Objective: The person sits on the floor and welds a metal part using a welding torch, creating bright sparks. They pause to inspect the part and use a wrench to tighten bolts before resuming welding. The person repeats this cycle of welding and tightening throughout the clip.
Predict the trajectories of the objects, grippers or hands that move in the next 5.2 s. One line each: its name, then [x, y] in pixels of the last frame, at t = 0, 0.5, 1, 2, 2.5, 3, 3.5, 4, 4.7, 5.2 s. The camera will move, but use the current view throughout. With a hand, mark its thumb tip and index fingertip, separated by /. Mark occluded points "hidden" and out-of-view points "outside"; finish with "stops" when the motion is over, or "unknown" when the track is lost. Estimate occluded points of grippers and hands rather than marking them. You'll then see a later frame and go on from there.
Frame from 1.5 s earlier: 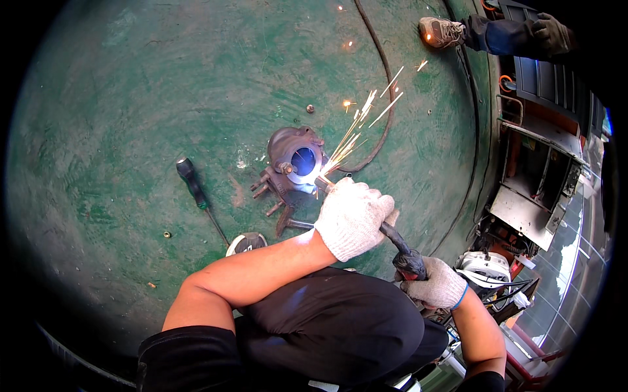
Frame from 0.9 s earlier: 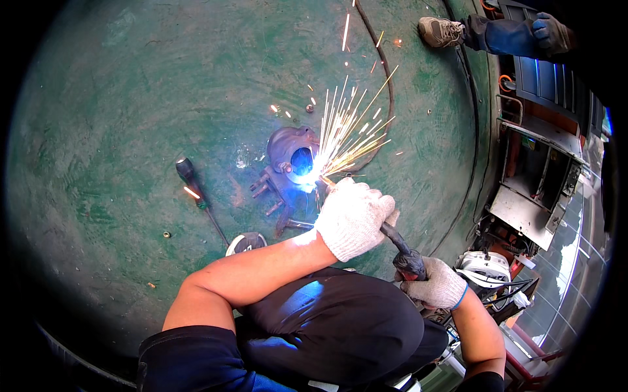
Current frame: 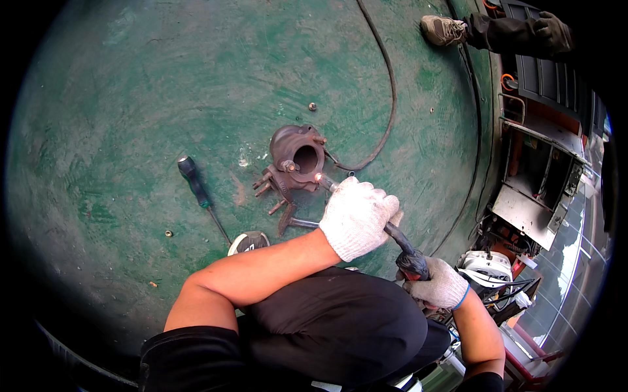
welding torch with red handle: [408, 254] [409, 253] [409, 253] [428, 217] [419, 196] stops
rusty cast metal housing with studs: [296, 161] [296, 161] [296, 161] [296, 161] [296, 161] [296, 161] [297, 160] [312, 159] [332, 161] [333, 156]
small silver combination wrench: [351, 184] [351, 184] [351, 184] [351, 184] [351, 184] [348, 182] [324, 191] [339, 177] [343, 162] [350, 153]
left hand: [395, 216]/[379, 216] [395, 215]/[378, 214] [396, 215]/[378, 215] [263, 238]/[256, 240] [197, 203]/[185, 205] [217, 172]/[193, 151] [291, 154]/[262, 122] [321, 139]/[285, 124] [351, 150]/[307, 119] [344, 136]/[304, 111]
right hand: [409, 289]/[402, 280] [405, 289]/[403, 279] [404, 289]/[403, 279] [423, 210]/[420, 212] [381, 193]/[381, 180] [341, 185]/[347, 177] [323, 187]/[309, 202] [341, 166]/[324, 186] [342, 175]/[340, 173] [349, 164]/[347, 158]

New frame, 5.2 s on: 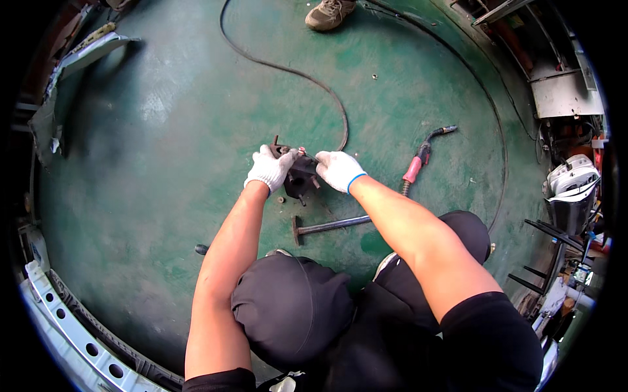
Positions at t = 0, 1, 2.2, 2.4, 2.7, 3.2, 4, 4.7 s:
rusty cast metal housing with studs: [293, 171] [279, 191] [272, 193] [276, 192] stops
small silver combination wrench: [316, 160] [295, 177] [291, 178] [295, 178] [291, 179] [292, 178] [287, 175] [284, 177]
left hand: [296, 152]/[270, 152] [282, 177]/[258, 173] [279, 181]/[258, 176] [277, 172]/[258, 175] [278, 175]/[254, 175] [283, 174]/[257, 176] [280, 176]/[258, 177] [273, 174]/[260, 174]
right hand: [318, 167]/[320, 164] [303, 183]/[305, 184] [300, 179]/[302, 182] [302, 179]/[305, 185] [301, 183]/[304, 191] [301, 186]/[304, 196] [305, 182]/[307, 182] [297, 179]/[304, 185]

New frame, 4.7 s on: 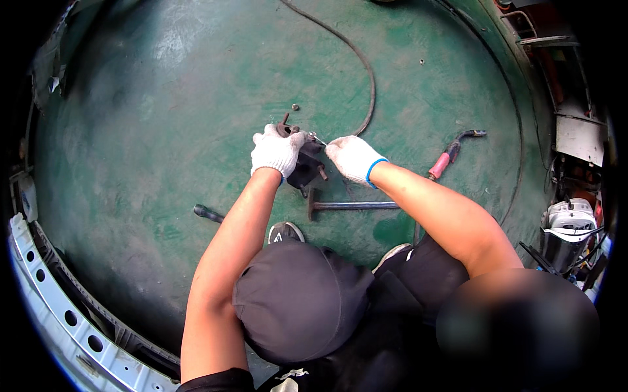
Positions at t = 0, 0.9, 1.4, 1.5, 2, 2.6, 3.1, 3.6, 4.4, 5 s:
welding torch with red handle: [452, 151] [452, 151] [452, 151] [452, 151] [452, 151] [459, 149] [399, 197] [396, 191] stops
rusty cast metal housing with studs: [299, 155] [297, 158] [295, 159] [297, 160] [292, 168] stops
small silver combination wrench: [325, 144] [327, 146] [326, 147] [327, 148] [390, 157] [387, 182] stops
left hand: [299, 138]/[282, 134] [303, 144]/[289, 136] [301, 142]/[278, 138] [301, 143]/[279, 137] [298, 168]/[269, 149] [296, 182]/[256, 154] [383, 178]/[379, 153] [383, 163]/[373, 156] [383, 161]/[372, 154] [385, 157]/[370, 155]
right hand: [328, 148]/[332, 156] [328, 154]/[333, 158] [331, 157]/[333, 158] [330, 156]/[332, 157] [397, 157]/[402, 154] [446, 139]/[447, 144] [413, 216]/[403, 201] stops

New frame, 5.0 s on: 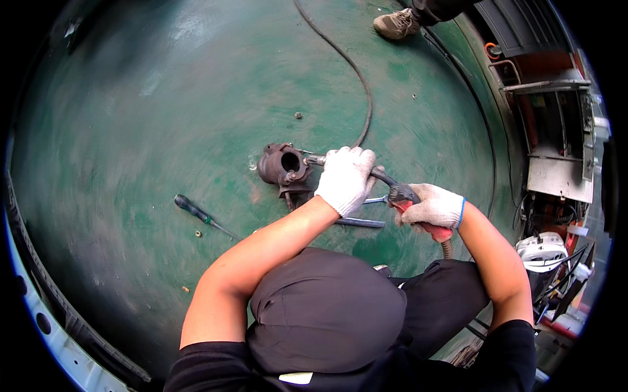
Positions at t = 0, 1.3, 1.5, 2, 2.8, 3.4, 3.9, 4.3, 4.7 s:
welding torch with red handle: [398, 192] [402, 191] [407, 197] [409, 201] [380, 209] [381, 212] [380, 212] [392, 206] [389, 218]
rusty cast metal housing with studs: [285, 169] [276, 178] [282, 178] [275, 174] [289, 171] stops
left hand: [379, 171]/[366, 167] [269, 183]/[254, 163] [276, 176]/[262, 156] [254, 157]/[253, 158] [315, 190]/[278, 149] [316, 191]/[275, 142] [323, 191]/[329, 169] [316, 190]/[279, 145] [377, 199]/[366, 187]
right hand: [405, 222]/[395, 208] [412, 233]/[404, 227] [414, 239]/[407, 230] [408, 236]/[406, 229] [408, 238]/[409, 226] [406, 243]/[407, 226] [403, 242]/[406, 224] [410, 239]/[412, 227] [405, 251]/[408, 242]

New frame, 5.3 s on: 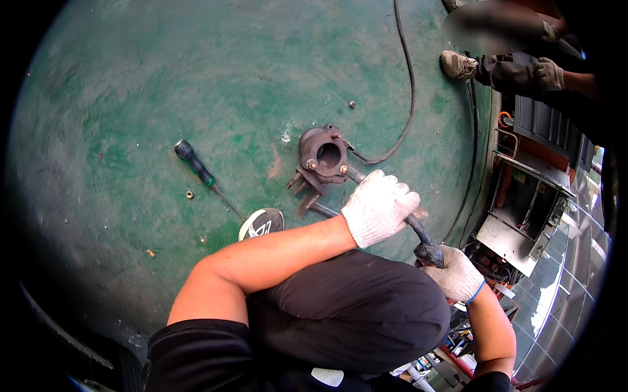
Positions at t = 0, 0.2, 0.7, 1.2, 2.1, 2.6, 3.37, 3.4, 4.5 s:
welding torch with red handle: [426, 245] [425, 245] [425, 246] [424, 246] [425, 246] [424, 246] [440, 229] [435, 229] [432, 225]
rusty cast metal housing with studs: [322, 160] [322, 160] [322, 160] [322, 160] [322, 160] [322, 160] [322, 160] [322, 160] [274, 146]
small silver combination wrench: [366, 206] [366, 206] [366, 206] [366, 206] [366, 206] [366, 206] [366, 206] [366, 206] [314, 154]
left hand: [419, 217]/[401, 209] [416, 217]/[398, 208] [411, 217]/[402, 207] [419, 215]/[396, 208] [412, 218]/[397, 209] [418, 218]/[396, 208] [287, 138]/[279, 138] [290, 138]/[284, 140] [266, 108]/[236, 126]
right hand: [421, 272]/[424, 266] [420, 272]/[422, 266] [419, 272]/[420, 266] [419, 272]/[422, 266] [419, 272]/[421, 263] [419, 273]/[421, 266] [432, 225]/[430, 228] [429, 223]/[429, 224] [317, 163]/[309, 159]

